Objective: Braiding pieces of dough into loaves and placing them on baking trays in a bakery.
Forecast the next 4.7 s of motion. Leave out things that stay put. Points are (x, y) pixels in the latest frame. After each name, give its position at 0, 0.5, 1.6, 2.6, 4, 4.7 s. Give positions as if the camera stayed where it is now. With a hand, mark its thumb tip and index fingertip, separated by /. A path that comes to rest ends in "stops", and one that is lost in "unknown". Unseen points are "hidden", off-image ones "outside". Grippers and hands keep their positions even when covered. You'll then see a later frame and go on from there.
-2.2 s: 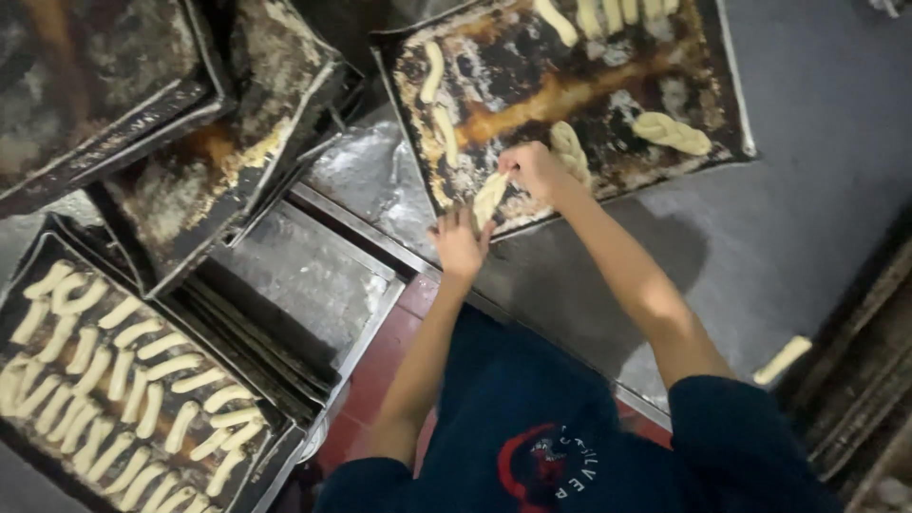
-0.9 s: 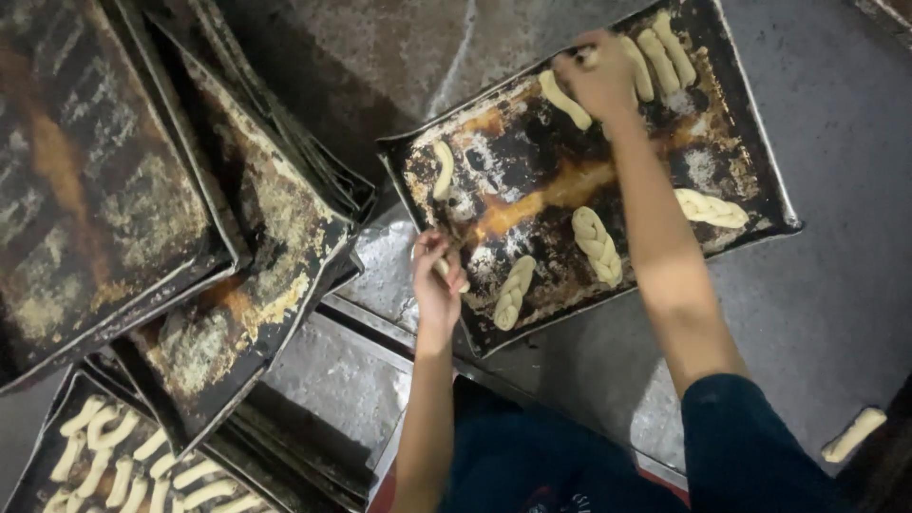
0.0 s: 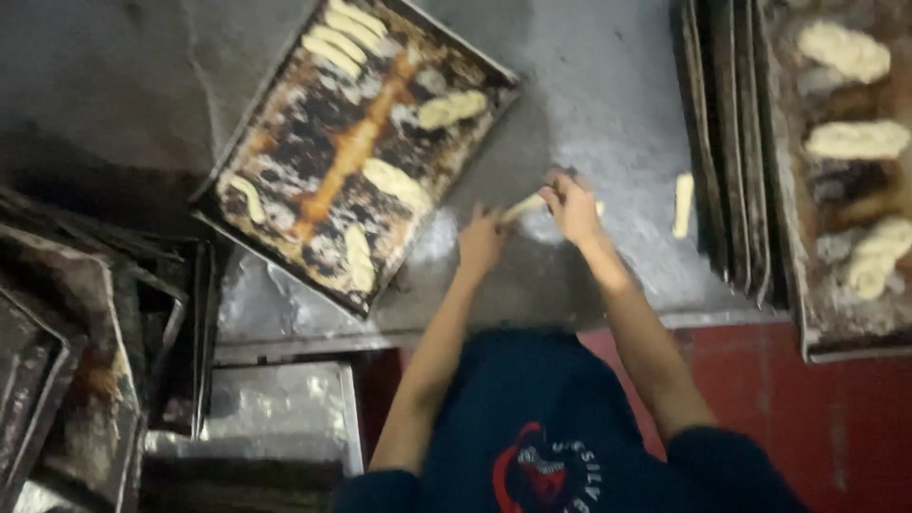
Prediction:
dough strip: (522, 208) (502, 211) (508, 212) hidden hidden hidden
dough strip: (462, 178) (589, 206) (537, 228) hidden hidden hidden
left hand: (506, 224)/(504, 206) (475, 229)/(472, 217) (522, 250)/(508, 239) (495, 250)/(494, 244) (602, 254)/(596, 235) (568, 263)/(570, 245)
right hand: (548, 186)/(556, 170) (535, 201)/(537, 173) (551, 214)/(558, 205) (605, 226)/(610, 209) (586, 213)/(587, 204) (577, 240)/(572, 239)

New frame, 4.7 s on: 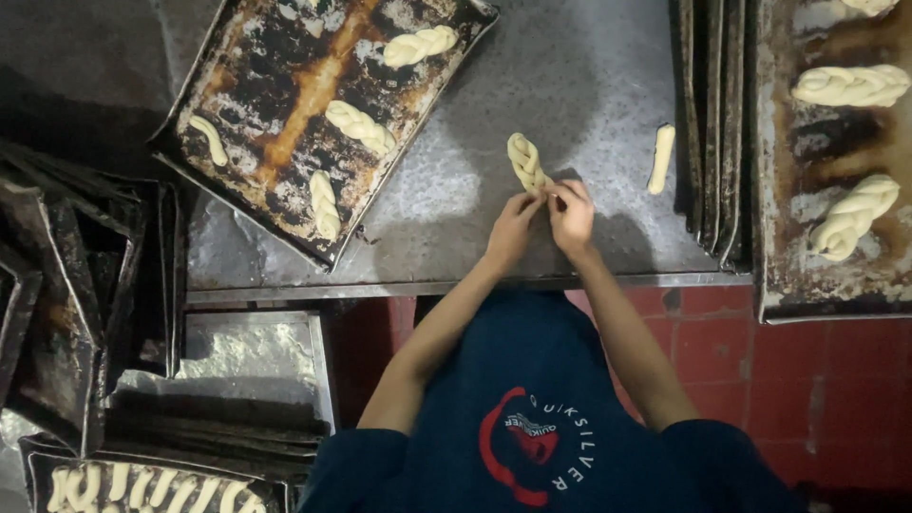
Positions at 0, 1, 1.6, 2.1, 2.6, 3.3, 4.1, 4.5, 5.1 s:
braided dough loaf: (527, 164) (335, 107) (271, 68) stops
dough strip: (209, 138) (209, 138) (209, 138) (202, 114) (331, 151) (549, 214) (466, 169) (440, 174) (443, 172)
dough strip: hidden outside outside outside (456, 74) (642, 137) (546, 156) (502, 165) (525, 174)
dough strip: (661, 160) (661, 160) (661, 160) (661, 160) (661, 160) (677, 186) hidden hidden (465, 199)
left hand: (539, 215)/(542, 196) (317, 90)/(330, 79) (212, 38)/(200, 23) (207, 116)/(188, 113) (356, 144)/(351, 132) (561, 224)/(557, 205) (450, 187)/(448, 175) (447, 189)/(436, 158) (449, 188)/(451, 175)
right hand: (551, 192)/(545, 191) (359, 110)/(357, 100) outside outside (469, 31)/(461, 17) (631, 145)/(642, 145) (489, 153)/(482, 141) (507, 181)/(506, 151) (482, 213)/(482, 191)

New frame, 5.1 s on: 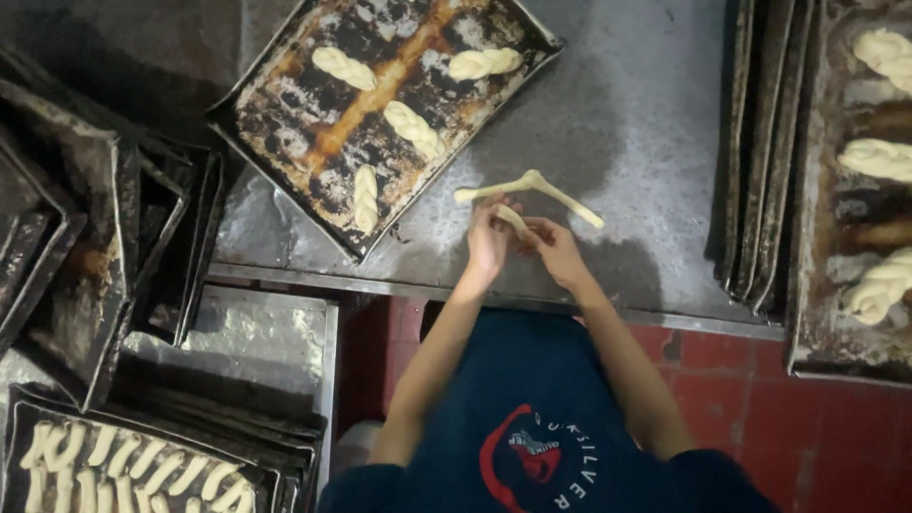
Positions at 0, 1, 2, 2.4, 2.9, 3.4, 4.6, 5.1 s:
braided dough loaf: hidden (524, 192) (532, 198) (540, 203) (536, 201) (539, 211) (287, 107) (287, 107)
left hand: (496, 206)/(499, 194) (484, 222)/(465, 205) (517, 221)/(511, 208) (520, 221)/(511, 212) (529, 240)/(526, 235) (537, 204)/(546, 188) (335, 98)/(345, 54) (340, 56)/(350, 31)
right hand: (523, 234)/(526, 213) (528, 177)/(558, 130) (548, 227)/(548, 215) (565, 221)/(570, 213) (554, 225)/(553, 215) (535, 231)/(546, 224) (336, 130)/(317, 105) (365, 78)/(364, 57)

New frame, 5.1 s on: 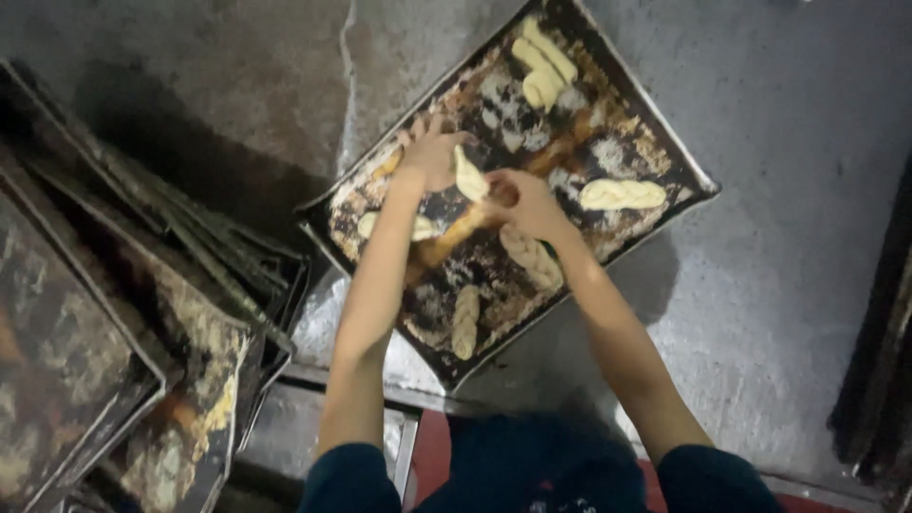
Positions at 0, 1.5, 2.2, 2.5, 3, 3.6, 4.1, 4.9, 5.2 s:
braided dough loaf: (469, 174) (455, 155) stops
dough strip: (539, 90) (634, 337) (617, 292) (629, 305) (625, 305) (625, 305) hidden hidden hidden
dough strip: (536, 64) (714, 353) (736, 348) (722, 339) (777, 391) (777, 391) hidden hidden hidden
dough strip: (550, 50) (679, 365) (680, 355) (680, 351) (680, 345) (647, 330) hidden hidden hidden
left hand: (459, 165)/(473, 137) (636, 358)/(627, 343) (589, 315)/(580, 307) (627, 355)/(641, 320) (671, 330)/(684, 329) (647, 360)/(623, 354) (623, 355)/(602, 324) (650, 362)/(656, 339) (683, 337)/(675, 325)
right hand: (489, 199)/(489, 172) (667, 344)/(670, 326) (672, 316)/(674, 287) (705, 334)/(716, 310) (692, 385)/(700, 355) (673, 309)/(683, 278) (692, 339)/(726, 303) (747, 340)/(748, 334) (713, 340)/(717, 326)

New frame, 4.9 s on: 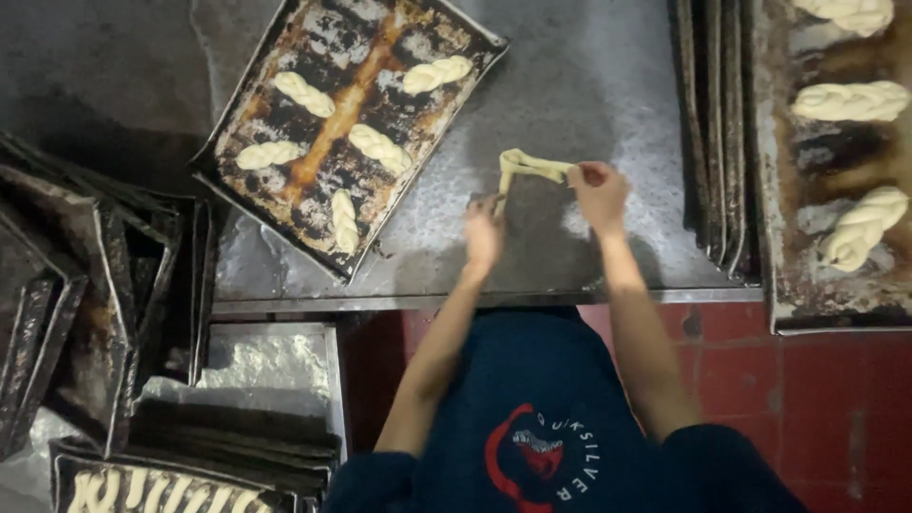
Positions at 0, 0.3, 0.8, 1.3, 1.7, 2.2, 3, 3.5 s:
worn metal baking tray: (351, 108) (351, 108) (351, 108) (351, 108) (351, 108) (351, 108) (351, 102) (374, 112)
braided dough loaf: (519, 168) (513, 175) (514, 179) (512, 172) (518, 161) (357, 24) (349, 28) (349, 28)
left hand: (504, 218)/(501, 196) (530, 192)/(525, 186) (508, 215)/(513, 198) (517, 208)/(520, 186) (505, 167)/(512, 154) (362, 38)/(337, 38) (281, 222)/(265, 226) (292, 244)/(289, 248)
right hand: (569, 171)/(573, 168) (544, 180)/(544, 168) (531, 214)/(530, 206) (512, 201)/(521, 192) (523, 153)/(521, 148) outside outside (410, 5)/(413, 11)

